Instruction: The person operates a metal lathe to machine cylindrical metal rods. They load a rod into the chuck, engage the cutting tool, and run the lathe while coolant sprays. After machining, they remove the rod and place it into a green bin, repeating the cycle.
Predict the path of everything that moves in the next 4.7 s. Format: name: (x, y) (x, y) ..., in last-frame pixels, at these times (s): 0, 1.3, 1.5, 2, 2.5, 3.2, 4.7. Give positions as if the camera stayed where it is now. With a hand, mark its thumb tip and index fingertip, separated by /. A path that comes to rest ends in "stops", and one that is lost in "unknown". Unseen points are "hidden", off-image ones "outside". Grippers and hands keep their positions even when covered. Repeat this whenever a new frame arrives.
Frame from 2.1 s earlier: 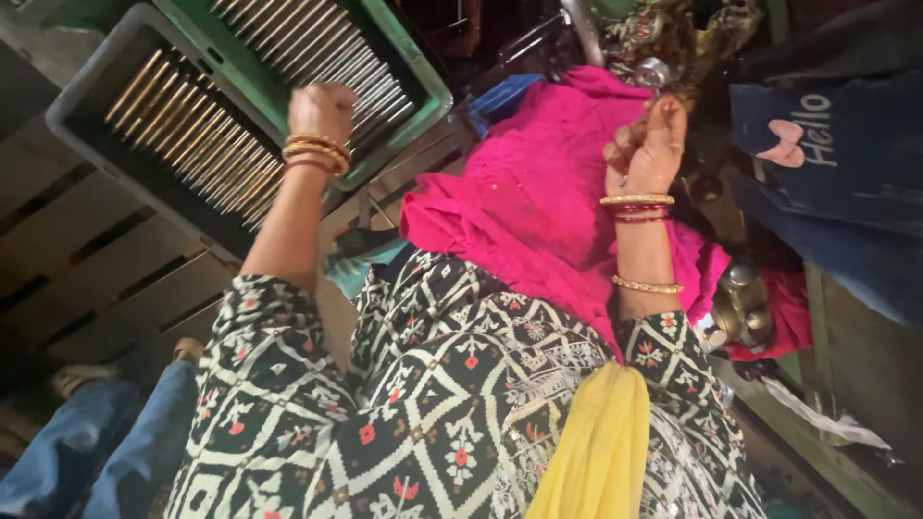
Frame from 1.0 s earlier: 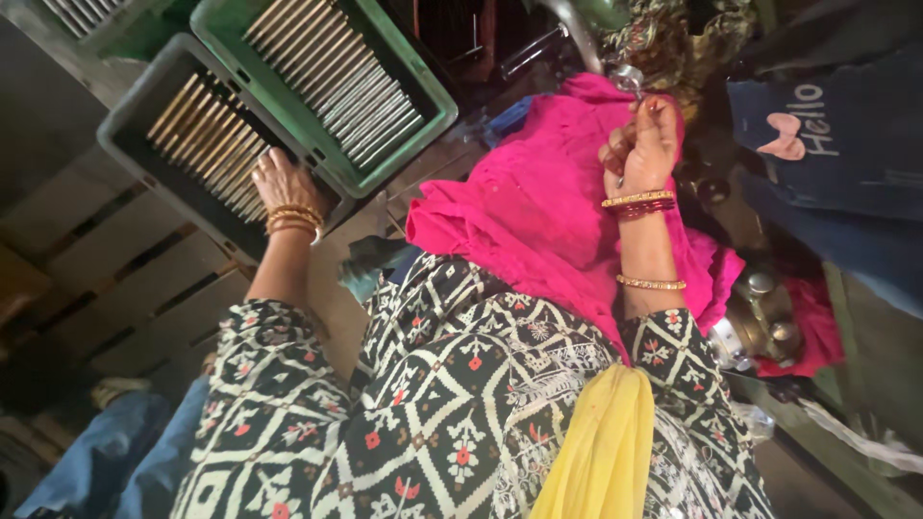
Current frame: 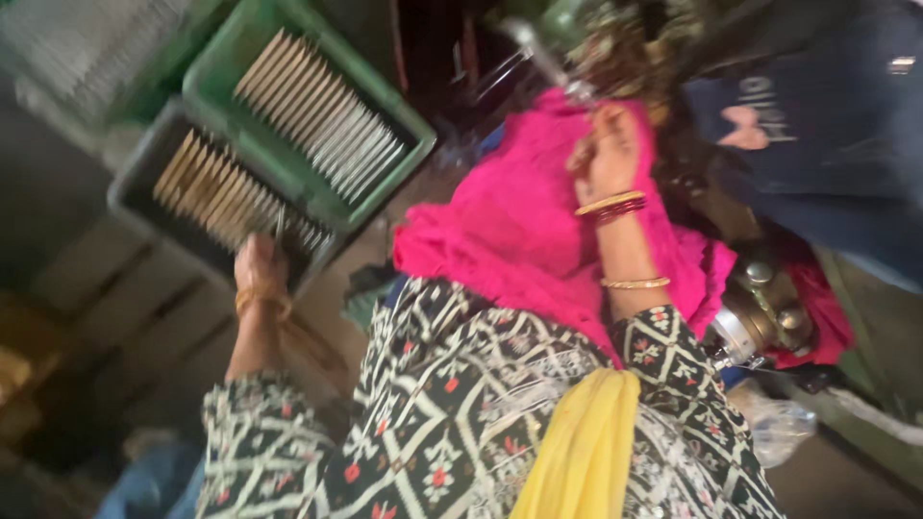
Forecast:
steel rod: (270, 241) (623, 225) (627, 228) (672, 217) (657, 249) outside outside
round metal drive dog with pin: (580, 92) (685, 175) (688, 188) (685, 205) (631, 290) hidden outside
small hex key: hidden (678, 190) (673, 199) (697, 207) outside outside hidden
left hand: (283, 244)/(272, 237) (673, 207)/(700, 169) (674, 218)/(711, 187) (701, 215)/(719, 191) (693, 301)/(678, 290) outside outside
right hand: (602, 113)/(604, 120) (686, 197)/(664, 205) (683, 202)/(659, 211) (715, 218)/(688, 219) (625, 263)/(609, 308) outside outside

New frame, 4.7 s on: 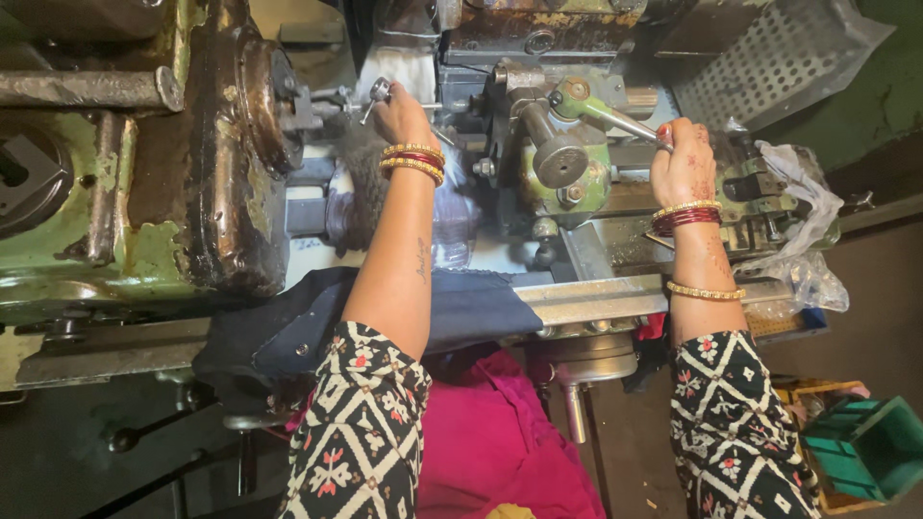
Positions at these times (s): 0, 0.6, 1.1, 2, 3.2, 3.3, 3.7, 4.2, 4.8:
steel rod: (421, 121) (406, 111) (392, 121) (390, 108) hidden hidden hidden hidden hidden
steel rod: (411, 105) (347, 125) (397, 140) (393, 135) (149, 507) outside outside (240, 508) outside
round metal drive dog with pin: (382, 89) (364, 87) (352, 110) (343, 109) hidden hidden hidden hidden hidden
round metal drive dog with pin: (343, 101) (321, 127) (334, 127) (328, 129) outside outside outside outside (271, 388)
small hex key: hidden hidden hidden (705, 166) hidden hidden hidden hidden (299, 375)
tailstock lever with black knob: (623, 121) (614, 128) (623, 114) (635, 145) stops
left hand: (391, 79)/(393, 85) (377, 74)/(371, 89) (360, 88)/(367, 98) (352, 82)/(367, 87) (155, 500)/(109, 517) outside outside outside outside
right hand: (667, 139)/(667, 133) (654, 164)/(654, 154) (668, 137)/(668, 124) (703, 149)/(694, 130) (478, 421)/(471, 413) (367, 470)/(357, 466) (233, 495)/(243, 502) (232, 493)/(236, 494) (304, 380)/(312, 376)

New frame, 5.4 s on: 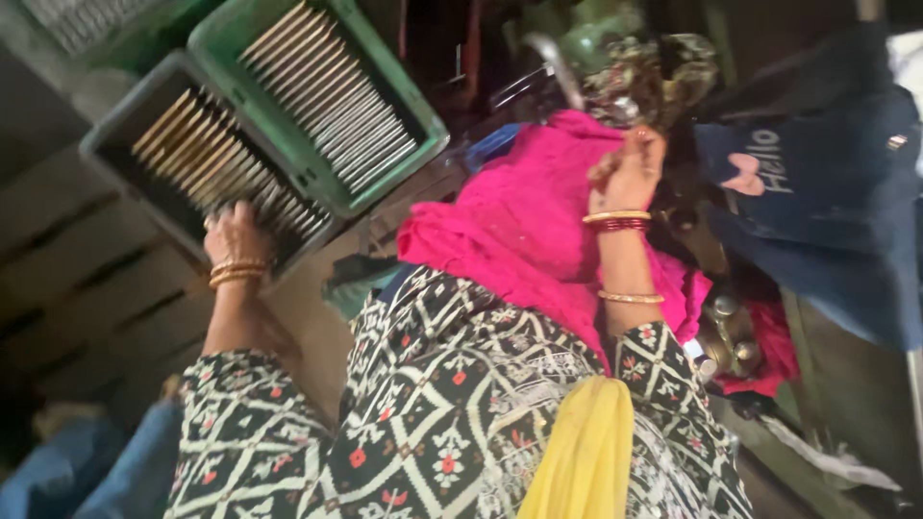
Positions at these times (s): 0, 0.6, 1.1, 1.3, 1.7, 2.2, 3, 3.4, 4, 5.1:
steel rod: (242, 213) (517, 120) (584, 199) (675, 235) (643, 223) (637, 192) (628, 147) (732, 222) outside outside
round metal drive dog with pin: (625, 110) (604, 115) (636, 153) (682, 203) (628, 246) (625, 208) (622, 143) (724, 219) outside outside
small hex key: hidden hidden hidden hidden hidden hidden (718, 310) (739, 301) hidden hidden
left hand: (261, 230)/(248, 215) (519, 128)/(533, 113) (615, 163)/(629, 134) (679, 212)/(693, 184) (649, 259)/(644, 244) (612, 109)/(583, 108) (642, 155)/(615, 154) (745, 230)/(723, 223) outside outside
right hand: (635, 132)/(637, 140) (611, 139)/(603, 151) (655, 176)/(648, 176) (677, 185)/(659, 194) (618, 232)/(582, 250) (681, 314)/(670, 316) (714, 308)/(702, 311) (732, 298)/(722, 298) outside outside

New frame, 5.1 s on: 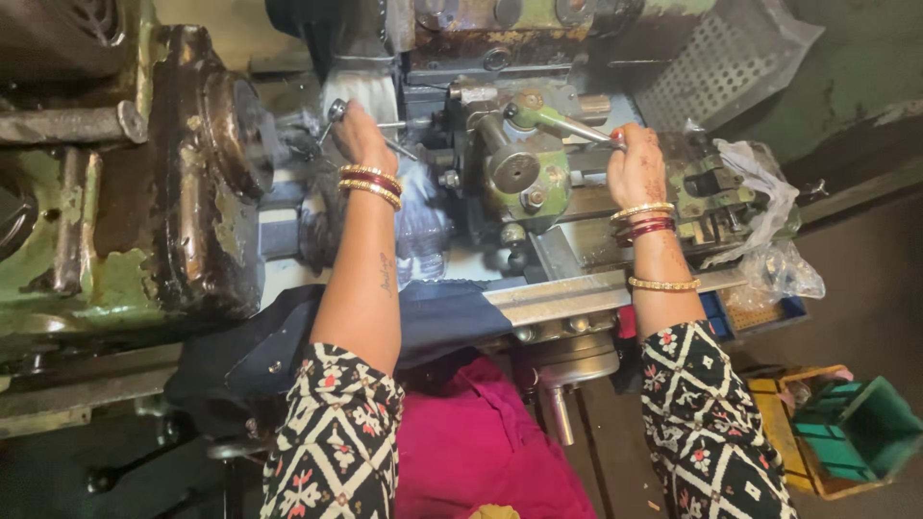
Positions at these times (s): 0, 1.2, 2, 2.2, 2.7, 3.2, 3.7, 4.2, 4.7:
steel rod: (378, 127) (378, 127) (369, 158) (364, 152) (359, 161) (245, 323) outside outside outside
steel rod: (384, 141) (386, 139) (360, 135) (360, 127) (360, 126) (360, 126) hidden hidden hidden
round metal drive dog with pin: (300, 133) (300, 133) (280, 157) (290, 149) (213, 284) (124, 442) outside outside outside
round metal drive dog with pin: (337, 110) (342, 109) (319, 132) (315, 130) (317, 129) (317, 129) hidden hidden hidden
left hand: (350, 100)/(356, 106) (353, 96)/(361, 104) (323, 107)/(336, 119) (315, 101)/(334, 105) (339, 96)/(350, 102) (424, 158)/(404, 132) outside outside outside
right hand: (622, 149)/(616, 135) (625, 145)/(623, 131) (629, 131)/(628, 123) (624, 144)/(620, 139) (707, 178)/(704, 152) (635, 331)/(641, 308) (509, 420)/(495, 404) outside outside

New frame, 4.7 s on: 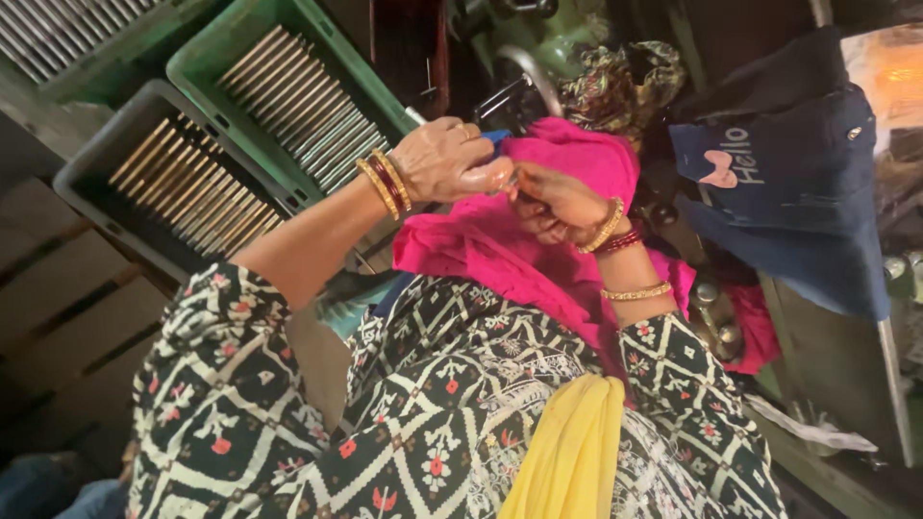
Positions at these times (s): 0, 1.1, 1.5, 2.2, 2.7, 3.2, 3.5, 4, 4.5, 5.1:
steel rod: (440, 136) (362, 173) (373, 187) (373, 187) hidden hidden hidden hidden hidden hidden
steel rod: hidden hidden hidden (242, 248) (407, 239) (616, 227) (638, 240) (653, 239) (633, 139) (687, 196)
round metal drive dog with pin: (508, 179) (598, 117) (606, 112) (574, 121) (564, 111) (660, 190) (667, 215) (625, 269) (622, 135) (671, 191)
small hex key: hidden hidden hidden hidden hidden (649, 205) (680, 231) (688, 266) (694, 295) (716, 297)
left hand: (501, 172)/(508, 161) (336, 157)/(345, 145) (235, 236)/(222, 221) (249, 248)/(236, 237) (474, 105)/(489, 73) (653, 219)/(680, 185) (678, 225)/(686, 205) (680, 284)/(668, 273) (661, 152)/(631, 150) (719, 200)/(693, 195)
right hand: (522, 166)/(518, 183) (615, 140)/(611, 146) (621, 137)/(613, 143) (586, 149)/(583, 155) (582, 135)/(572, 143) (658, 213)/(642, 215) (687, 247)/(667, 253) (627, 254)/(599, 284) (693, 295)/(684, 300) (710, 303)/(705, 300)

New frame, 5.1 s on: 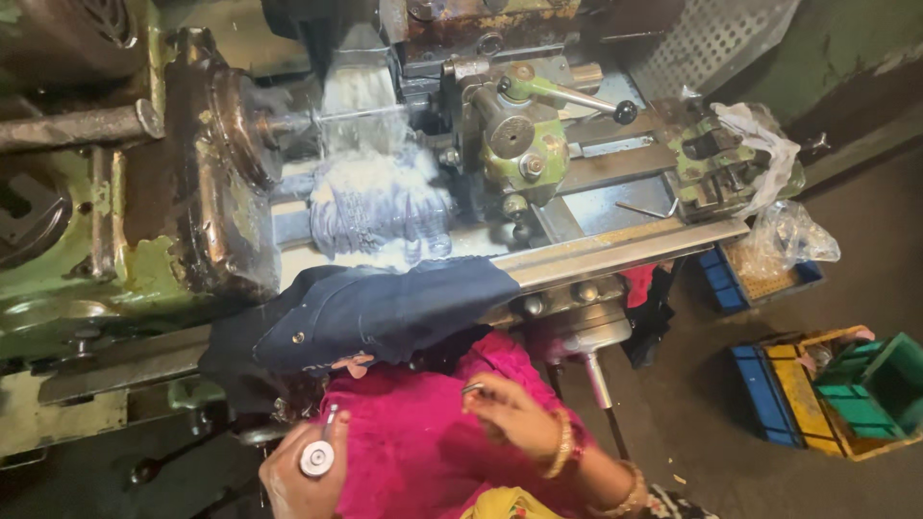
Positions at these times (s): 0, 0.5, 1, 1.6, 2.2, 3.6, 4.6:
steel rod: (316, 458) (380, 121) (390, 132) (389, 122) (391, 122) (365, 113) (364, 112)
round metal drive dog with pin: (316, 458) (336, 70) (348, 102) (344, 96) (345, 95) (321, 120) (325, 120)
left hand: (342, 411)/(325, 442) (366, 54)/(364, 67) (360, 95)/(366, 99) (354, 85)/(356, 93) (354, 85)/(357, 91) (319, 91)/(335, 95) (414, 133)/(383, 111)
right hand: (475, 400)/(473, 400) (640, 63)/(637, 55) (616, 111)/(612, 96) (620, 111)/(614, 95) (621, 109)/(616, 95) (609, 122)/(608, 111) (655, 265)/(653, 252)

